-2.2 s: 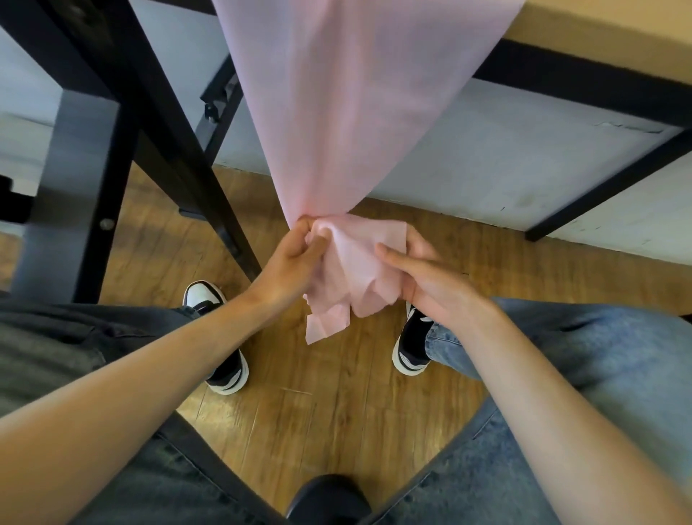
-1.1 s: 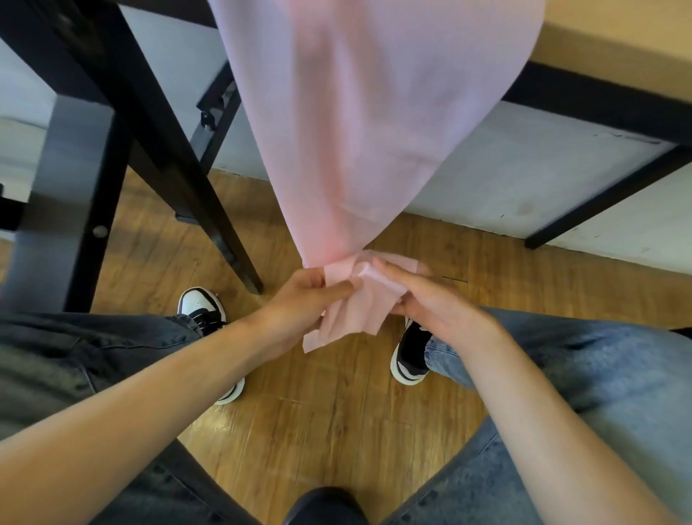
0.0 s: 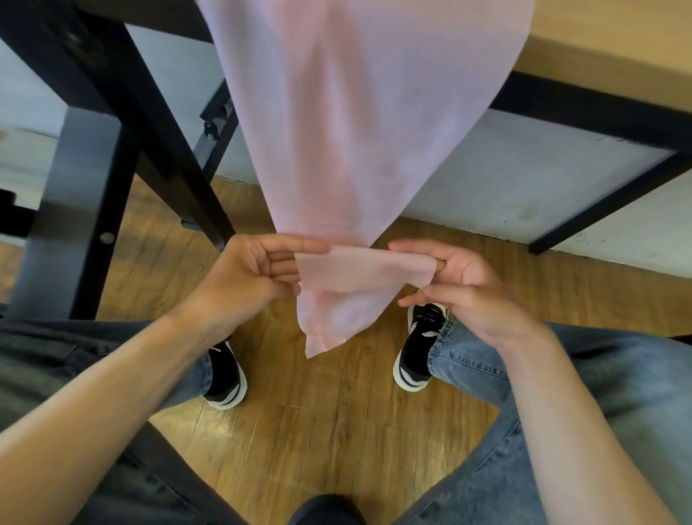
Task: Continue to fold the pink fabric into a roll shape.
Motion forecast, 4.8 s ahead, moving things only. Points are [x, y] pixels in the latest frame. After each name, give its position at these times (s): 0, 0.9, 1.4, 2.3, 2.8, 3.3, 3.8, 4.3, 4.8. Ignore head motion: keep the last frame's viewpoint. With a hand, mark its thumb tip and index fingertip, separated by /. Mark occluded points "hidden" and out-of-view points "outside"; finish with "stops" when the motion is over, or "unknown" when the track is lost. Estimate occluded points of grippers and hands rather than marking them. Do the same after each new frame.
left hand: [303, 294]/[324, 251] [312, 247]/[320, 266] [310, 250]/[316, 225] [292, 261]/[318, 249] [299, 255]/[314, 236] [298, 248]/[308, 227] [281, 253]/[299, 223] [302, 261]/[309, 241] [302, 261]/[308, 231]
right hand: [417, 292]/[392, 251] [418, 254]/[408, 253] [421, 242]/[411, 246] [429, 261]/[407, 246] [422, 256]/[412, 246] [428, 248]/[426, 230] [433, 253]/[431, 242] [441, 262]/[421, 253] [424, 262]/[423, 244]

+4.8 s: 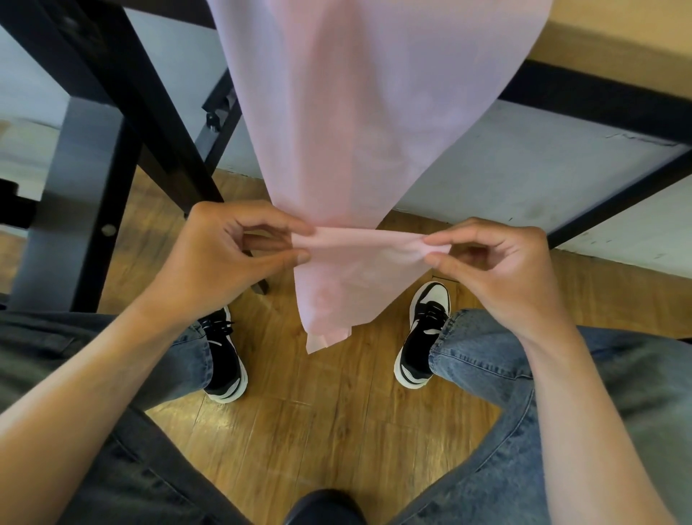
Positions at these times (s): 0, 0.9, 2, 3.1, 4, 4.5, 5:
left hand: [303, 256]/[310, 226] [302, 239]/[305, 224] [298, 238]/[304, 221] [294, 231]/[297, 216] [297, 247]/[305, 218] [297, 239]/[301, 214] [297, 237]/[306, 219]
right hand: [428, 259]/[427, 241] [442, 235]/[440, 229] [428, 240]/[433, 214] [433, 231]/[430, 232] [429, 258]/[428, 234] [429, 244]/[427, 233] [433, 236]/[426, 229]

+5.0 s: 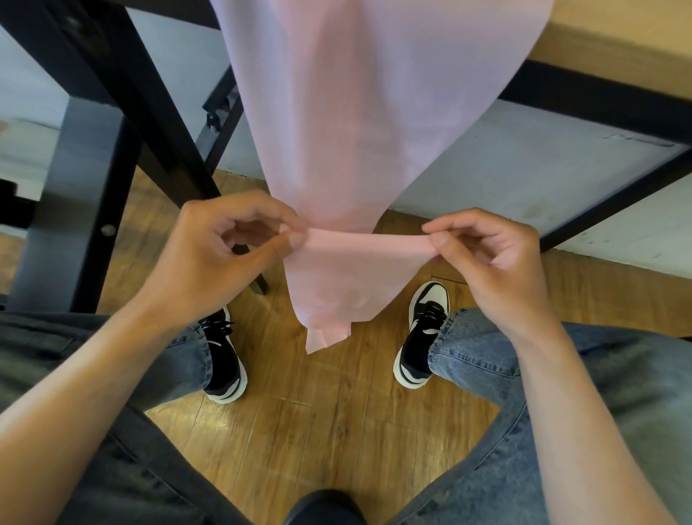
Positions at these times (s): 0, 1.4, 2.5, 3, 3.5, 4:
left hand: [299, 236]/[307, 218] [288, 244]/[297, 211] [286, 227]/[299, 212] [282, 241]/[293, 219] [284, 233]/[298, 205] [281, 238]/[293, 220]
right hand: [433, 236]/[426, 228] [428, 256]/[435, 230] [437, 246]/[437, 207] [427, 256]/[427, 231] [432, 243]/[431, 224] [434, 254]/[433, 232]

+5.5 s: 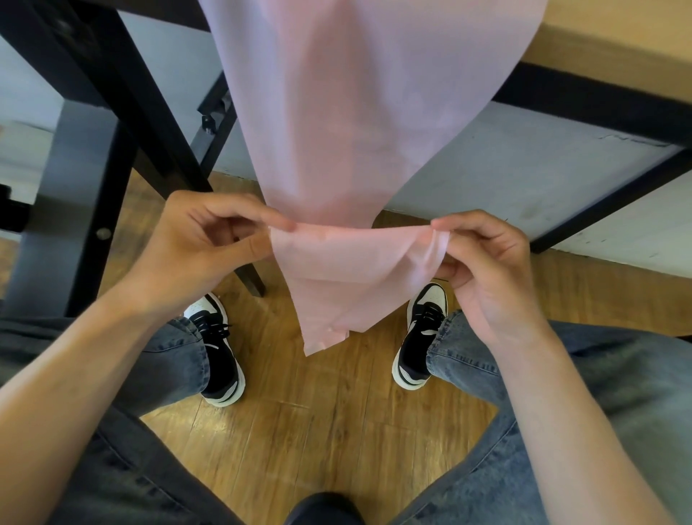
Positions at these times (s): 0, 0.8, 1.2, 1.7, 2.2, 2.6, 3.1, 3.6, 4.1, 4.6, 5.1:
left hand: [279, 238]/[290, 215] [276, 226]/[282, 194] [266, 222]/[278, 206] [267, 242]/[276, 216] [267, 233]/[279, 222] [267, 237]/[282, 215] [261, 246]/[271, 228] [276, 240]/[282, 217] [256, 220]/[270, 205] [276, 240]/[286, 219] [272, 243]/[280, 218]
right hand: [429, 236]/[435, 227] [428, 247]/[428, 237] [417, 259]/[424, 233] [425, 251]/[436, 236] [430, 244]/[430, 228] [423, 250]/[434, 232] [422, 253]/[428, 235] [423, 251]/[430, 235] [416, 256]/[425, 237] [424, 251]/[426, 248] [412, 249]/[416, 236]

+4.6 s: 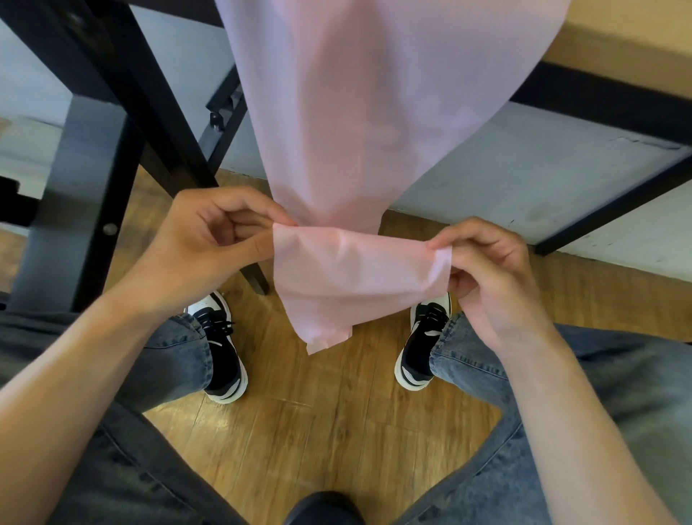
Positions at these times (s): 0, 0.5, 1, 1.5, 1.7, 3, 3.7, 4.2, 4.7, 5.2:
left hand: [283, 239]/[294, 218] [280, 242]/[289, 216] [281, 234]/[291, 213] [278, 235]/[286, 215] [280, 235]/[285, 212] [273, 227]/[284, 216] [269, 222]/[273, 206] [264, 214]/[279, 195] [267, 240]/[278, 207] [266, 219]/[284, 209]
right hand: [432, 252]/[435, 250] [421, 250]/[425, 237] [436, 252]/[436, 245] [438, 250]/[435, 236] [430, 244]/[432, 229] [430, 253]/[432, 241] [421, 250]/[430, 233] [429, 252]/[425, 240] [445, 251]/[434, 223] [435, 241]/[436, 230]

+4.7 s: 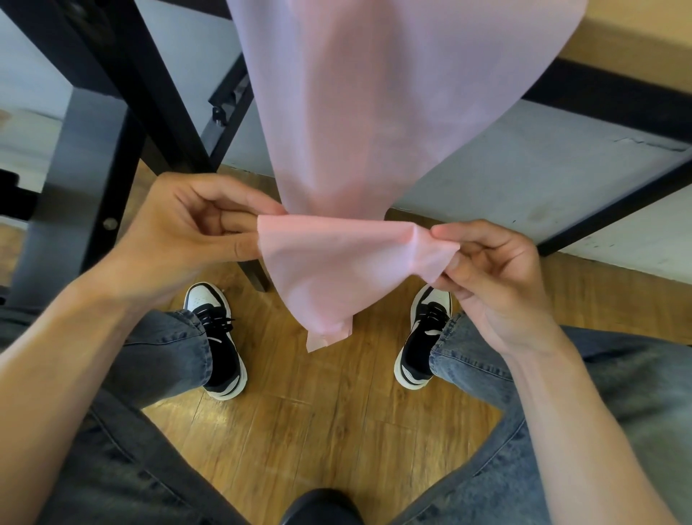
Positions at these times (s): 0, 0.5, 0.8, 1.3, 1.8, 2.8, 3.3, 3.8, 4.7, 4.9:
left hand: [270, 237]/[281, 204] [269, 216]/[287, 207] [270, 227]/[283, 199] [272, 219]/[278, 199] [276, 234]/[287, 209] [293, 252]/[310, 221] [293, 232]/[298, 201] [284, 242]/[293, 205] [279, 246]/[287, 209] [272, 257]/[289, 219]
right hand: [450, 251]/[440, 222] [440, 240]/[441, 229] [435, 244]/[440, 230] [431, 241]/[436, 231] [438, 246]/[440, 237] [455, 235]/[464, 228] [440, 232]/[448, 220] [457, 252]/[446, 223] [439, 249]/[440, 232] [451, 260]/[440, 224]

